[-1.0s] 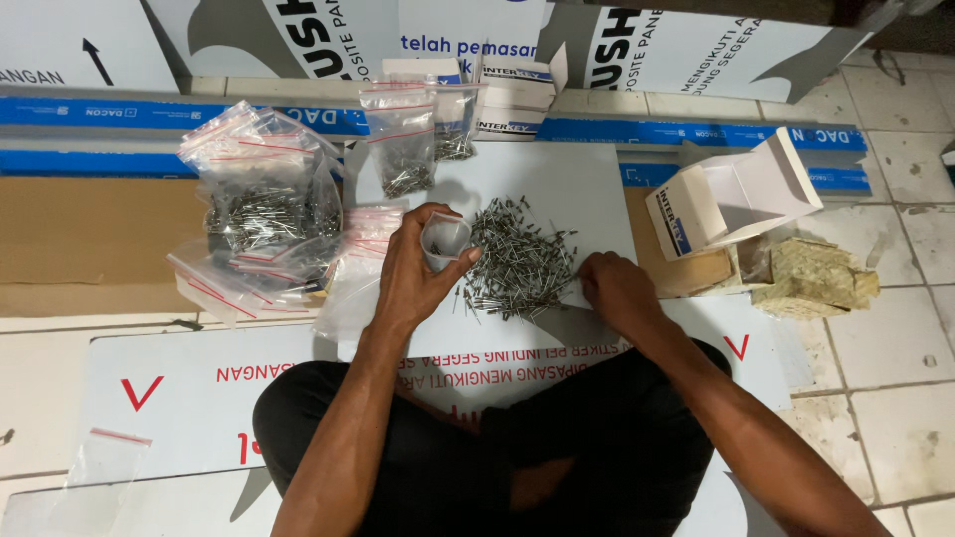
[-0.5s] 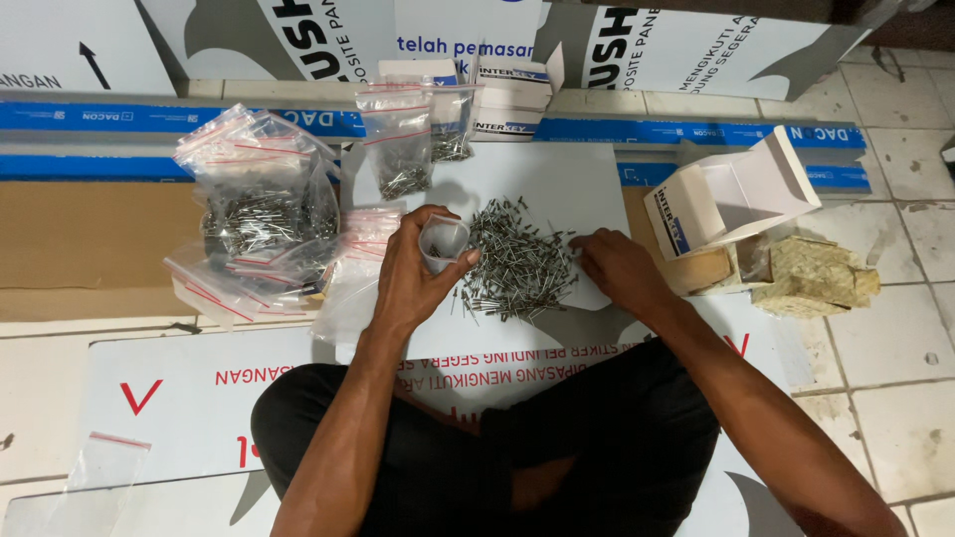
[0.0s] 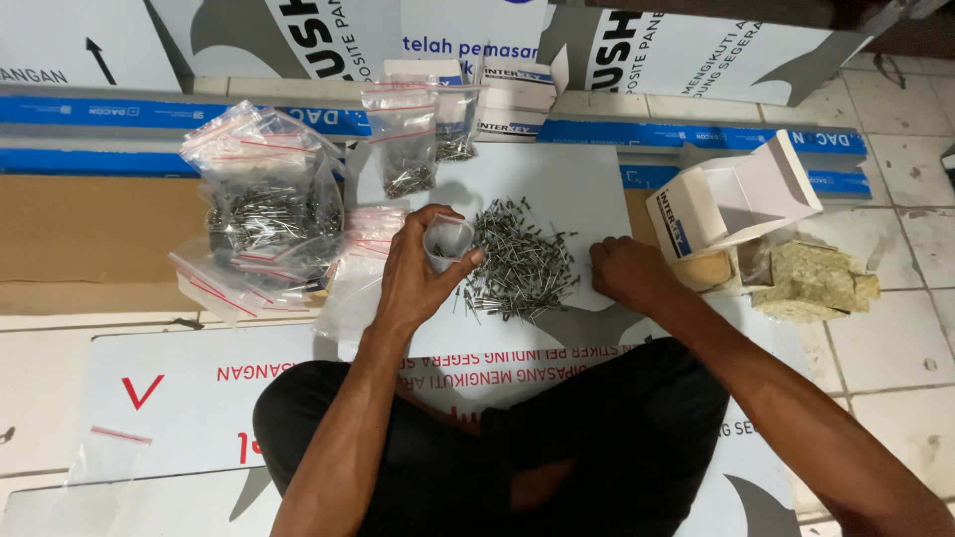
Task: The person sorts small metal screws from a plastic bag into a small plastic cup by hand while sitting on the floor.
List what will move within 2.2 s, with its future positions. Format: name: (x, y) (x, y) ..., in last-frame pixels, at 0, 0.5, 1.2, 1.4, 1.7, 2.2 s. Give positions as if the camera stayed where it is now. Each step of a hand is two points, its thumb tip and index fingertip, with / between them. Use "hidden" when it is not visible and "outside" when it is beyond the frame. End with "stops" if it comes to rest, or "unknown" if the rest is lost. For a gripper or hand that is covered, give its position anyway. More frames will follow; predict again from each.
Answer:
right hand: (593, 270)/(603, 262) (454, 226)/(457, 220) (486, 271)/(482, 259) (488, 267)/(485, 253) (497, 226)/(494, 220) (437, 235)/(432, 222)

